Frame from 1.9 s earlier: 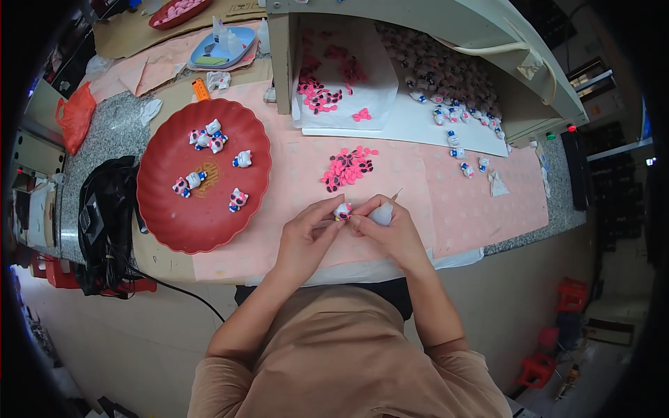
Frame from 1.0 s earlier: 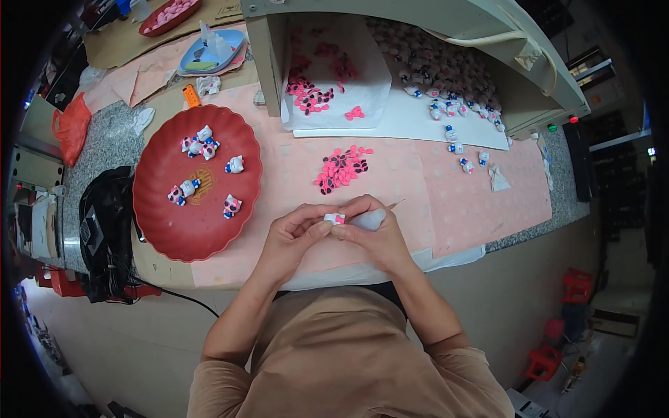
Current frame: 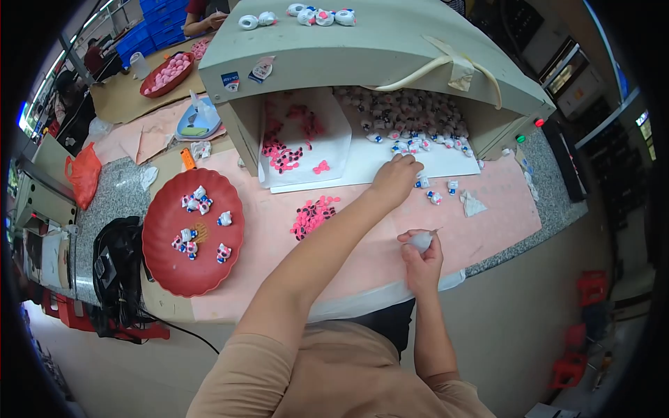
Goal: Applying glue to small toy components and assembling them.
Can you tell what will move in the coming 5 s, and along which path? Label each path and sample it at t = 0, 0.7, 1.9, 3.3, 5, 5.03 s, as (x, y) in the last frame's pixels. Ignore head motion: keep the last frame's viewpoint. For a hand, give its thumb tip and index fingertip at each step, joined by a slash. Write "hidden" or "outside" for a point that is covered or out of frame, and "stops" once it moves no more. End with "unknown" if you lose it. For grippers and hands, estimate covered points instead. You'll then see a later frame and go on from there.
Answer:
translucent glue bottle: (421, 241) (368, 254) (351, 263) (353, 260) (352, 218) (356, 220)
white and blue cat figurine: (375, 198) (304, 246) (306, 249) (304, 251) (295, 251) (297, 251)
left hand: (414, 180)/(420, 166) (300, 244)/(309, 233) (312, 262)/(306, 234) (311, 262)/(304, 243) (299, 263)/(295, 240) (300, 263)/(296, 240)
right hand: (405, 245)/(414, 234) (362, 254)/(367, 246) (340, 266)/(349, 256) (343, 262)/(352, 256) (343, 222)/(344, 214) (343, 226)/(344, 219)

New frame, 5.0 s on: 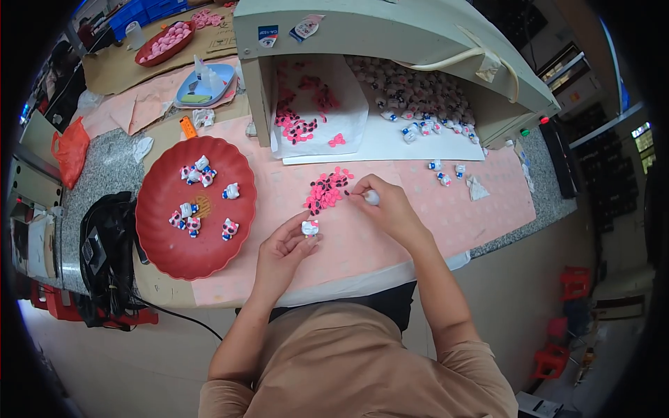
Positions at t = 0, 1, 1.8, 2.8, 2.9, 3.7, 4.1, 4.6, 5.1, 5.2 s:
translucent glue bottle: (371, 198) (364, 239) (428, 215) (389, 234) (385, 237) stops
white and blue cat figurine: (309, 228) (334, 235) (199, 207) stops
white and blue cat figurine: (410, 134) (410, 134) (410, 134) (327, 217) (324, 219) (330, 225) stops
tiny pink toy sunglasses: (346, 193) (341, 235) hidden hidden hidden hidden hidden hidden hidden hidden
left hand: (313, 241)/(308, 216) (329, 243)/(332, 224) (334, 187)/(334, 159) (326, 225)/(326, 203) (327, 229)/(323, 206) (335, 238)/(331, 209) (334, 238)/(331, 212) stops
right hand: (357, 203)/(358, 195) (339, 242)/(342, 230) (408, 212)/(418, 200) (390, 233)/(393, 227) (379, 238)/(386, 229) (367, 242)/(379, 230) (367, 242)/(378, 233) (371, 240)/(382, 232) stops

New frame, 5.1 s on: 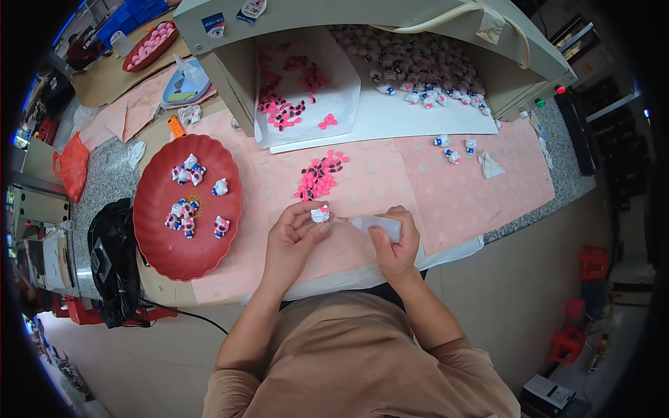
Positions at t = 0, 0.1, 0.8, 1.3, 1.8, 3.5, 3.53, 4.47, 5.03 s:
translucent glue bottle: (378, 227) (378, 228) (356, 185) (377, 187) (368, 193) (373, 223) (373, 223) (362, 229) (421, 205)
white and blue cat figurine: (320, 214) (320, 214) (289, 214) (289, 211) (297, 215) (328, 227) (328, 227) (328, 232) (269, 220)
tiny pink toy sunglasses: hidden hidden hidden hidden (347, 198) (333, 232) (333, 231) (332, 233) hidden
left hand: (324, 227)/(320, 205) (324, 226)/(320, 204) (295, 227)/(287, 203) (293, 224)/(289, 199) (301, 228)/(296, 201) (329, 241)/(326, 213) (329, 242)/(327, 213) (320, 241)/(323, 222) (240, 201)/(221, 174)
right hand: (368, 227)/(378, 220) (367, 228)/(376, 221) (348, 187)/(351, 177) (365, 192)/(365, 181) (359, 204)/(362, 193) (345, 232)/(354, 221) (346, 231)/(357, 221) (332, 242)/(334, 228) (398, 201)/(406, 184)

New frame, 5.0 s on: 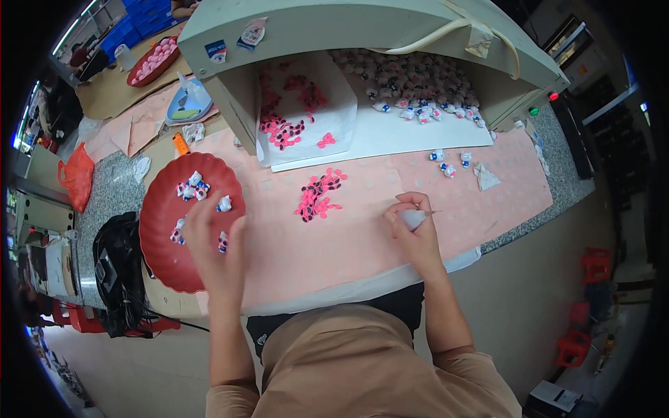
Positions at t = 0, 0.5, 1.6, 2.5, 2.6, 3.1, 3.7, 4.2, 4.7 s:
translucent glue bottle: (413, 218) (433, 209) hidden (362, 241) (361, 240) (362, 240) (365, 227) (348, 209) (361, 234)
white and blue cat figurine: (267, 237) (219, 227) stops
white and blue cat figurine: (436, 156) hidden (311, 226) (312, 227) (312, 226) (310, 226) (304, 225) (289, 223) (316, 235)
tiny pink toy sunglasses: hidden hidden hidden hidden hidden hidden hidden (327, 208) (322, 239)
left hand: (238, 220)/(219, 195) (426, 159)/(437, 150) (316, 240)/(308, 215) (317, 240)/(310, 215) (317, 240)/(310, 215) (315, 240)/(307, 218) (308, 238)/(299, 215) (292, 237)/(281, 214) (316, 250)/(310, 221)
right hand: (391, 215)/(398, 199) (442, 211)/(430, 200) unknown

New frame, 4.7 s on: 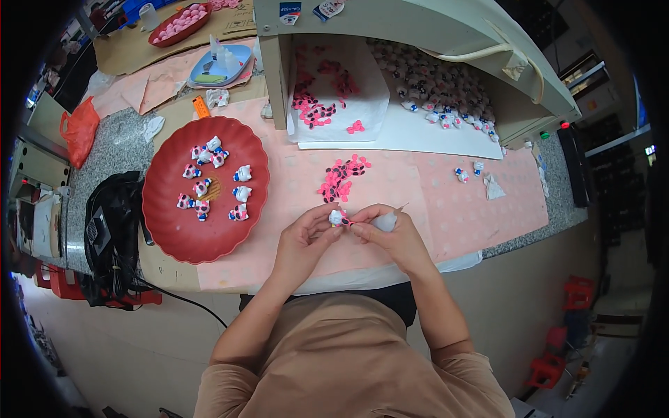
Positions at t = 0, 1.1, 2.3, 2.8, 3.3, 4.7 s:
translucent glue bottle: (386, 222) (375, 227) (470, 174) (418, 201) (387, 219) (380, 231)
white and blue cat figurine: (339, 217) (343, 222) (211, 196) stops
white and blue cat figurine: (461, 175) (461, 175) (457, 177) (341, 211) (325, 208) (329, 211)
white and blue cat figurine: (478, 167) (478, 167) hidden (415, 182) (408, 195) (408, 195)
left hand: (338, 231)/(335, 202) (336, 230)/(340, 214) (450, 187)/(460, 169) (338, 215)/(338, 195) (328, 223)/(324, 194) (331, 226)/(327, 202)
right hand: (357, 227)/(354, 221) (349, 231)/(350, 219) (460, 171)/(462, 164) (403, 198)/(412, 194) (377, 223)/(388, 212) (367, 233)/(379, 223)

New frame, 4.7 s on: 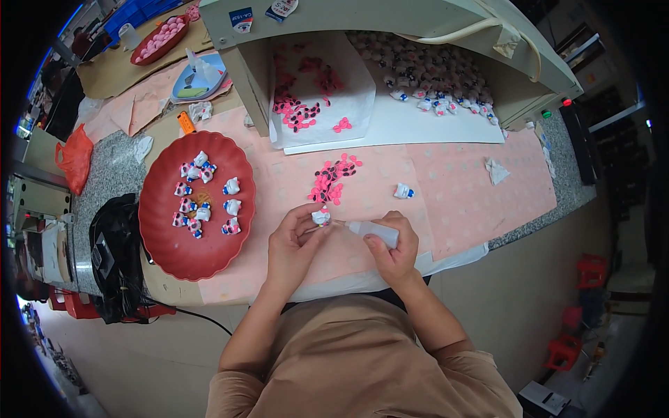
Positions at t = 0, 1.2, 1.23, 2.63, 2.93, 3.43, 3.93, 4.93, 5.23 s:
translucent glue bottle: (375, 233) (361, 202) (356, 200) (374, 222) (373, 228) (365, 229) (447, 204) (384, 224) (373, 232)
white and blue cat figurine: (321, 216) (294, 215) (295, 215) (336, 228) (337, 229) (334, 229) (204, 192) stops
white and blue cat figurine: (403, 191) (403, 191) (403, 191) (403, 191) (403, 191) (403, 191) (403, 191) (314, 219) (314, 219)
left hand: (326, 231)/(319, 206) (302, 229)/(293, 205) (301, 229)/(293, 204) (336, 241)/(333, 215) (329, 238)/(331, 216) (324, 238)/(328, 219) (310, 215)/(309, 181) (322, 232)/(317, 208) (323, 231)/(313, 211)
right hand: (362, 236)/(373, 225) (345, 203)/(354, 195) (344, 201)/(351, 192) (346, 234)/(355, 229) (343, 237)/(347, 222) (334, 239)/(335, 224) (425, 197)/(432, 190) (376, 226)/(385, 214) (359, 238)/(374, 221)

